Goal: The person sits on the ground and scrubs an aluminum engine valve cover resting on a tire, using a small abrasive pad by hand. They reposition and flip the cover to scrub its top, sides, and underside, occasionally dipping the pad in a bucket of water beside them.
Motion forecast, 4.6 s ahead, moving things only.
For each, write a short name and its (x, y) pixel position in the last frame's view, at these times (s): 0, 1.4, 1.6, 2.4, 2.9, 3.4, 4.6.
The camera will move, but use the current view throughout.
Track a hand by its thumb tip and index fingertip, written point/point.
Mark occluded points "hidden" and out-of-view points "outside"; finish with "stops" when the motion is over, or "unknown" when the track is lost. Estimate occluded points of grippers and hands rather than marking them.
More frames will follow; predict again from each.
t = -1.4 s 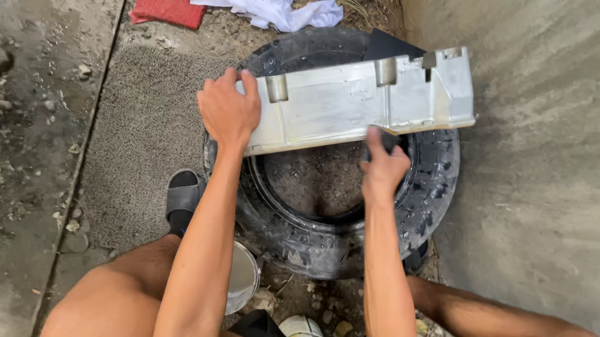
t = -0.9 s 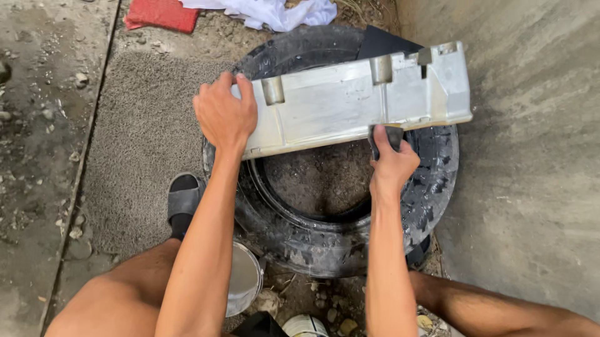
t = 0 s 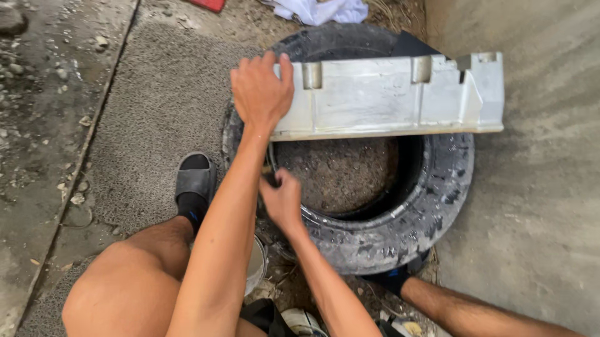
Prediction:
silver aluminum valve cover: (377, 97) (369, 99) (368, 96) (369, 95) (365, 97) (368, 102) (368, 108)
small black and yellow abrasive pad: (271, 177) (289, 134) (284, 134) (274, 139) (367, 134) (403, 128) (384, 94)
left hand: (286, 57)/(275, 66) (285, 64)/(276, 64) (284, 61)/(275, 62) (285, 59)/(274, 63) (285, 62)/(274, 67) (287, 68)/(276, 71) (285, 73)/(275, 76)
right hand: (258, 175)/(275, 187) (275, 130)/(280, 127) (278, 131)/(276, 127) (276, 139)/(267, 131) (365, 129)/(357, 121) (394, 125)/(401, 120) (380, 104)/(374, 97)

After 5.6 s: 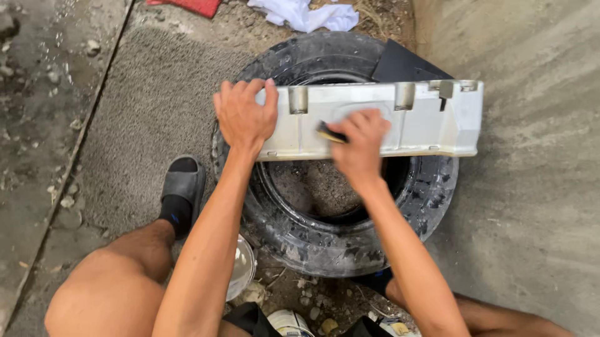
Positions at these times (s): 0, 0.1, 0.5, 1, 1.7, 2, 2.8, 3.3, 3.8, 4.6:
silver aluminum valve cover: (360, 119) (359, 120) (362, 124) (363, 125) (360, 125) (360, 123) (360, 122) (357, 121) (350, 115) (341, 109)
small black and yellow abrasive pad: (332, 134) (355, 127) (338, 141) (368, 127) (367, 147) (354, 152) (323, 148) (283, 153) (274, 106) (254, 103)
left hand: (271, 82)/(264, 87) (272, 84)/(265, 88) (269, 89)/(264, 93) (268, 88)/(263, 94) (270, 88)/(265, 92) (271, 83)/(264, 87) (269, 82)/(264, 88) (251, 79)/(264, 80) (224, 69)/(259, 72) (226, 75)/(253, 65)
right hand: (337, 127)/(338, 124) (350, 124)/(353, 123) (343, 141)/(337, 137) (371, 131)/(360, 120) (372, 145)/(359, 137) (376, 151)/(362, 140) (339, 154)/(326, 148) (296, 152)/(282, 145) (278, 118)/(265, 112) (268, 120)/(252, 113)

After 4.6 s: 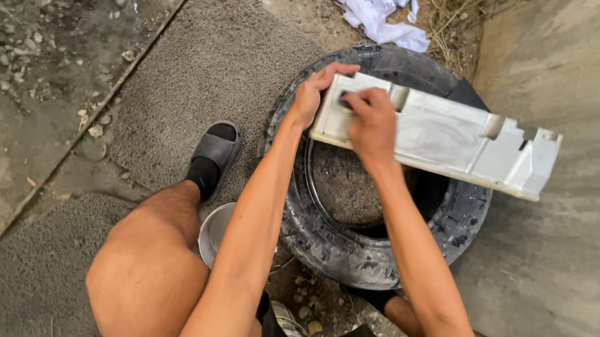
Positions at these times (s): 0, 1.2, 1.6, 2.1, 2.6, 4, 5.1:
silver aluminum valve cover: (433, 134) (431, 138) (430, 138) (433, 144) (431, 146) (426, 152) (431, 147)
small black and yellow abrasive pad: (348, 100) (324, 140) (434, 168) (474, 185) (474, 190) (525, 153) (428, 152)
left hand: (334, 64)/(361, 64) (357, 72)/(360, 72) (353, 71)/(350, 78) (365, 84)/(355, 85) (369, 87)/(356, 87) stops
right hand: (354, 120)/(343, 108) (338, 149)/(326, 139) (439, 176)/(431, 161) (476, 201)/(474, 181) (481, 206)/(487, 190) (503, 162)/(526, 151) (433, 169)/(434, 147)

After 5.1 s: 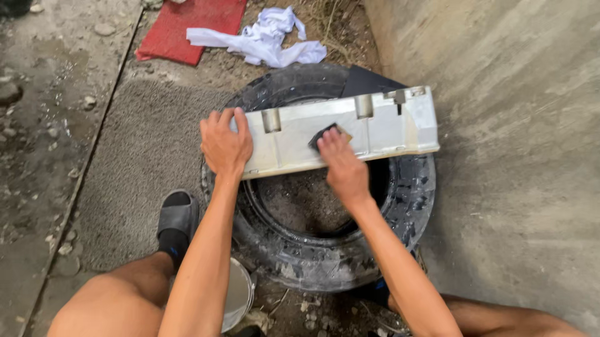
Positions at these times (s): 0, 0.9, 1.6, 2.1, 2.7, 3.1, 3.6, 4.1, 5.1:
silver aluminum valve cover: (326, 133) (329, 152) (330, 179) stops
small black and yellow abrasive pad: (327, 138) (300, 132) (268, 198) (317, 157) (316, 157) (352, 140) (397, 152) (408, 142) (413, 147)
left hand: (241, 113)/(237, 115) (227, 128)/(228, 141) (235, 186)/(244, 191) (218, 262)/(215, 266) (222, 264)/(226, 269) (261, 207)/(275, 208) (353, 212)/(355, 186) (226, 239)/(215, 228) (251, 228)/(253, 239)
right hand: (342, 149)/(327, 131) (318, 146)/(305, 134) (276, 206)/(273, 199) (328, 146)/(331, 149) (326, 149)/(328, 152) (368, 133)/(359, 141) (411, 149)/(409, 154) (429, 137)/(420, 148) (428, 132)/(421, 151)

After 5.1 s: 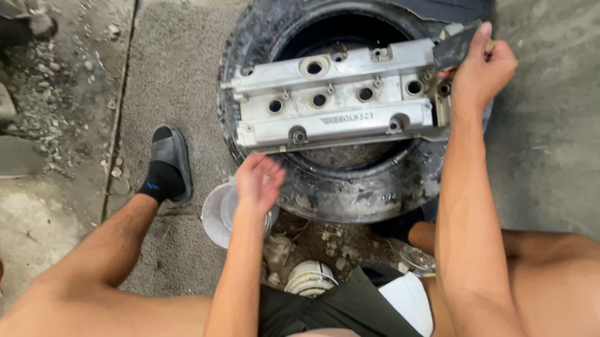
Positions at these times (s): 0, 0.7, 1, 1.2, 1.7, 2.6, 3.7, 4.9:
small black and yellow abrasive pad: (461, 49) (364, 98) (327, 114) (303, 124) (265, 122) hidden hidden (481, 88)
left hand: (260, 153)/(262, 164) (260, 129)/(262, 118) (249, 124)/(253, 116) (248, 123)/(253, 117) (247, 122)/(249, 111) (237, 114)/(236, 103) (239, 114)/(237, 97) (319, 92)/(303, 59)
right hand: (487, 24)/(472, 55) (359, 109)/(363, 98) (278, 142)/(275, 119) (318, 135)/(300, 112) (268, 132)/(267, 115) (252, 78)/(249, 67) (245, 100)/(241, 77) (478, 85)/(466, 84)

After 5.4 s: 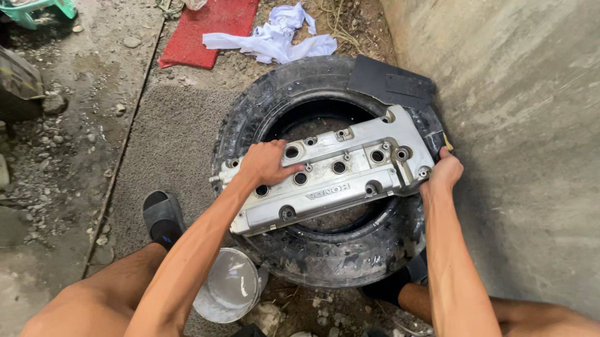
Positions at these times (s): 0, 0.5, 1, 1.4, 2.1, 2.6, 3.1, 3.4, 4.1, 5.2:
silver aluminum valve cover: (326, 169) (286, 178) (244, 157) (244, 167) (223, 169) (229, 177) stops
small black and yellow abrasive pad: (438, 143) (378, 123) (311, 91) (283, 146) (278, 161) (276, 161) (274, 189) (248, 208) (246, 197) (261, 218)
left hand: (303, 168)/(279, 148) (258, 185)/(235, 170) (226, 177)/(201, 185) (231, 191)/(203, 196) (241, 208)/(196, 202) (244, 209)/(206, 208) (219, 204)/(200, 201) (224, 207)/(197, 202) (244, 207)/(241, 192) (264, 230)/(263, 219)
right hand: (443, 146)/(435, 141) (385, 121)/(380, 124) (320, 77)/(309, 83) (285, 140)/(275, 150) (278, 150)/(271, 159) (274, 160)/(277, 163) (264, 188)/(267, 190) (258, 216)/(256, 207) (269, 196)/(280, 179) (269, 196)/(282, 185)

